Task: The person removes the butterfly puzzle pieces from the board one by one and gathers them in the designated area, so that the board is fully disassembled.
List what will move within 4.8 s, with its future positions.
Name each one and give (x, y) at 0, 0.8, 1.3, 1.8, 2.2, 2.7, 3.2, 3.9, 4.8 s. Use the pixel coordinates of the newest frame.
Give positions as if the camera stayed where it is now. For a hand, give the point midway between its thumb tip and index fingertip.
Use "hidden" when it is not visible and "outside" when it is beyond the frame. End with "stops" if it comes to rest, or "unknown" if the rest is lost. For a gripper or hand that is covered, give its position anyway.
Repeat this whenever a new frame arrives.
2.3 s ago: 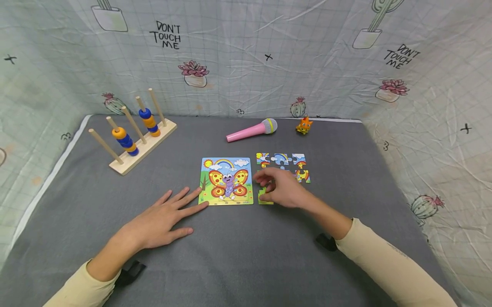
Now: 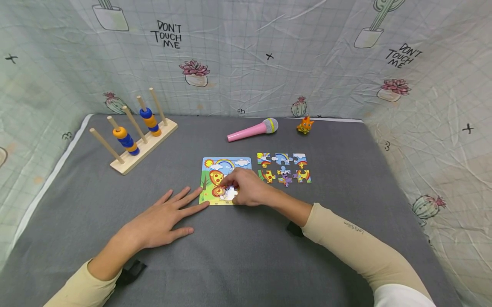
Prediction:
puzzle piece with purple butterfly lower body: (228, 192) (230, 191) (246, 191) (269, 193) (286, 195) stops
right hand: (226, 194) (229, 194) (245, 193) (269, 193) (284, 195) (288, 196) (288, 196) (273, 192) (240, 191)

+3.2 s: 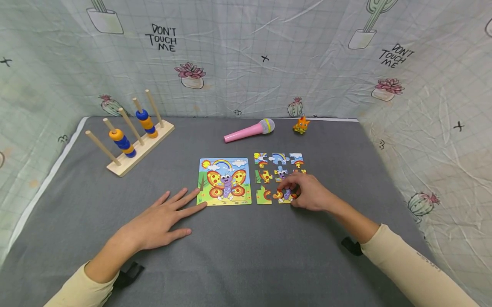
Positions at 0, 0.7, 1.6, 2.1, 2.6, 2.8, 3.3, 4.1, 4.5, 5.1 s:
corner puzzle piece with round orange wing: (242, 196) (242, 196) (242, 196) (241, 195) (241, 194) (240, 194) (240, 193) (266, 190) (283, 191) (301, 193)
right hand: (285, 196) (270, 192) (237, 191) (235, 192) (236, 194) (236, 195) (238, 195) (264, 191) (281, 192) (299, 195)

